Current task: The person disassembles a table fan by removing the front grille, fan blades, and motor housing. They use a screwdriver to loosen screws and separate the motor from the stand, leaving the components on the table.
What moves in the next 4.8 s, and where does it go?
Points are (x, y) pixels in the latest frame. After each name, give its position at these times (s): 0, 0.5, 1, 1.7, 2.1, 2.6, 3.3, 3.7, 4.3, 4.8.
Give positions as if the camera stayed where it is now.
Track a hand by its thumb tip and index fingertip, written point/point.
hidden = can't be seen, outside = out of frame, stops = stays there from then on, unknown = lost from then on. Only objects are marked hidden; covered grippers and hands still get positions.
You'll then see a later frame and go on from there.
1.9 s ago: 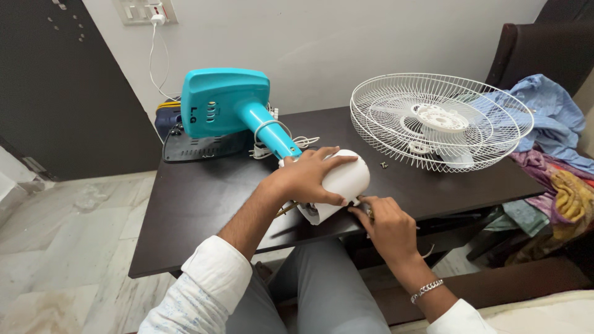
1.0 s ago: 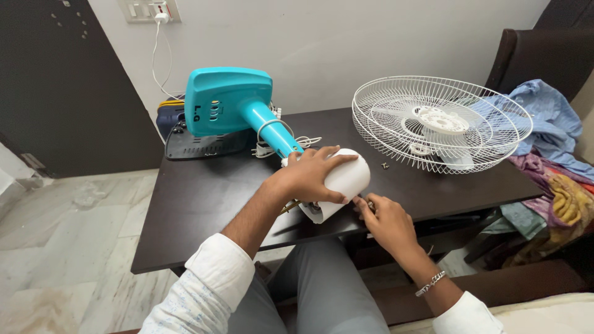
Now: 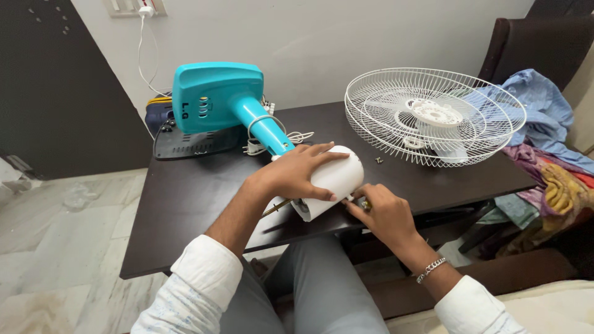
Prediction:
left hand: (333, 201)/(346, 154) (334, 200)/(346, 153) (333, 201)/(346, 153) (329, 186)/(337, 160) (316, 185)/(321, 161) (312, 200)/(319, 164) (314, 204)/(320, 167) stops

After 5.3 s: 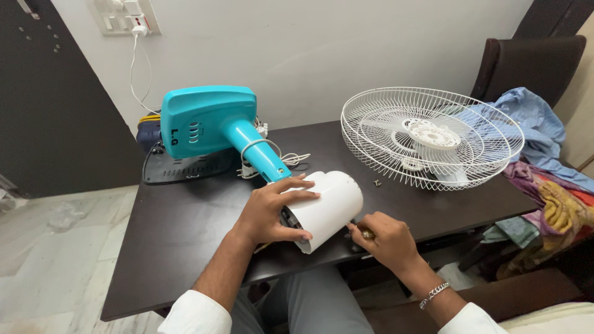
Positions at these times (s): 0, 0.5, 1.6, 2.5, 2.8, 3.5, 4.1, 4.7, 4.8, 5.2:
right hand: (350, 231)/(362, 228) (349, 232)/(362, 227) (351, 227)/(361, 228) (348, 233)/(361, 226) (348, 238)/(354, 230) (351, 231)/(365, 229) (352, 234)/(361, 229) (349, 239)/(357, 228) (351, 235)/(360, 227) (353, 238)/(371, 237)

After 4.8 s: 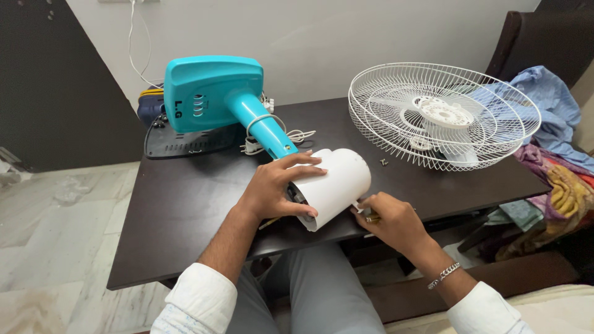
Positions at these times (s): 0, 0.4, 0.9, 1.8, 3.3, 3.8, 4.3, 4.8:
yellow-handled screwdriver: (372, 218) (372, 219) (418, 184) (396, 169) (399, 169) (400, 177) (394, 177) (382, 178)
small white oscillation knob: (358, 207) (362, 209) (404, 169) hidden hidden hidden hidden hidden
left hand: (318, 218)/(324, 173) (318, 218)/(323, 172) (318, 217)/(324, 173) (319, 217)/(324, 173) (313, 193)/(316, 164) (298, 169)/(299, 161) stops
right hand: (354, 213)/(364, 206) (356, 217)/(374, 216) (401, 184)/(404, 176) (381, 169)/(387, 162) (367, 173)/(377, 147) (391, 175)/(385, 167) (384, 171)/(386, 162) (380, 180)/(368, 160)

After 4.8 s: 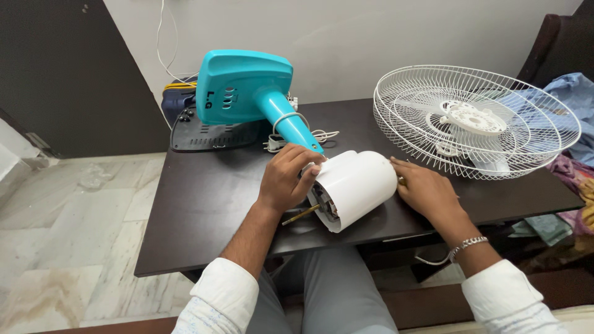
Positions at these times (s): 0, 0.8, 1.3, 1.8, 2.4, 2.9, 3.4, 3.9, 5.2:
teal fan stand with motor: (272, 103) (272, 101) (274, 103) (271, 106) (273, 108) (272, 100) (244, 95) (215, 88) (190, 132)
white motor housing: (355, 187) (355, 187) (356, 188) (353, 189) (351, 191) (352, 194) (373, 172) (447, 123) (534, 101)
yellow-handled screwdriver: (403, 181) (422, 189) (414, 182) (421, 179) (392, 194) (395, 197) (417, 178) (509, 140) (550, 109)
left hand: (322, 166)/(321, 162) (322, 165)/(321, 161) (321, 164)/(321, 162) (303, 152)/(300, 151) (290, 129)/(297, 141) (301, 124)/(297, 139) (278, 115)/(282, 134) (245, 104)/(256, 112) (237, 133)/(231, 138)
right hand: (401, 182)/(389, 162) (410, 187)/(409, 175) (401, 180)/(407, 167) (399, 173)/(404, 166) (374, 214)/(362, 163) (379, 207)/(364, 170) (397, 190)/(389, 150) (471, 155)/(483, 99) (507, 107)/(544, 93)

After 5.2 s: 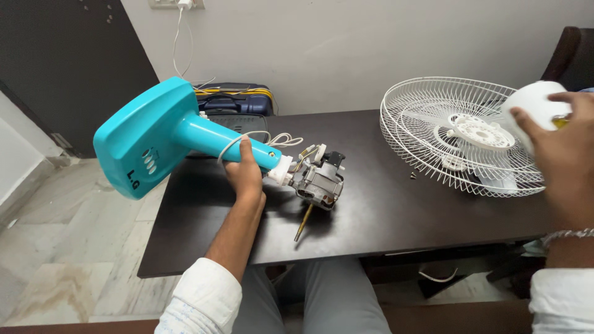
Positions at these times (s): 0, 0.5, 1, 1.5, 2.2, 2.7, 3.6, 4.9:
teal fan stand with motor: (200, 135) (195, 148) (196, 168) (192, 171) (193, 169) (200, 171) (190, 171) (197, 172)
white motor housing: (538, 113) (507, 114) stops
yellow-handled screwdriver: (561, 122) (358, 177) (341, 179) (345, 179) hidden hidden hidden (347, 184)
white fan power cord: (281, 140) (281, 140) (281, 140) (281, 140) (240, 151) (234, 151) (258, 158) (240, 196)
left hand: (245, 138)/(241, 142) (240, 144)/(232, 148) (244, 161)/(244, 163) (237, 183)/(234, 175) (228, 197)/(217, 188) (210, 156)/(208, 157) (265, 164)/(242, 142) (235, 208)/(228, 204)
right hand: (516, 118)/(555, 105) (325, 189)/(338, 149) (313, 197)/(320, 155) (320, 201)/(320, 156) (323, 200)/(326, 158) (321, 195)/(327, 156) (321, 200)/(327, 156) (322, 200)/(322, 158)

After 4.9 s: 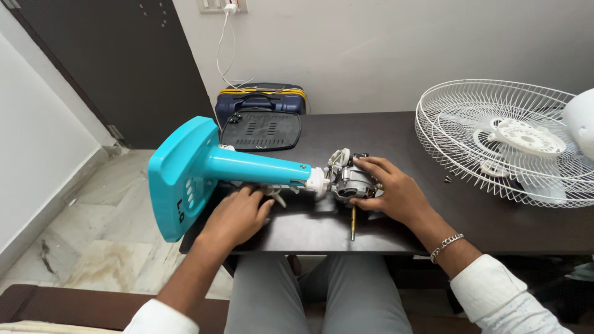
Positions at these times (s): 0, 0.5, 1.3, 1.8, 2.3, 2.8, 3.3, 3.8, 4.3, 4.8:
teal fan stand with motor: (234, 166) (234, 166) (232, 179) (239, 192) (242, 197) (235, 190) (241, 186) (245, 186) (247, 175) (248, 170)
yellow-handled screwdriver: (380, 187) (379, 187) (384, 187) (388, 188) (390, 184) (391, 173) (394, 151) (391, 172) stops
white fan power cord: (272, 192) (261, 185) (236, 160) (236, 160) (249, 164) (247, 164) (242, 162) (119, 109) (94, 146) (157, 217)
left hand: (266, 203)/(259, 199) (279, 201)/(260, 190) (167, 177)/(148, 147) (208, 140)/(211, 133) (221, 173)/(224, 171) (225, 173)/(234, 155) (217, 178)/(227, 177) (134, 155)/(143, 144) (96, 165)/(111, 171) (160, 218)/(168, 225)
right hand: (353, 202)/(355, 160) (353, 202)/(354, 162) (364, 202)/(357, 167) (370, 207)/(362, 164) (366, 212)/(362, 166) (363, 202)/(361, 153) (369, 184)/(361, 136) (366, 198)/(364, 154) stops

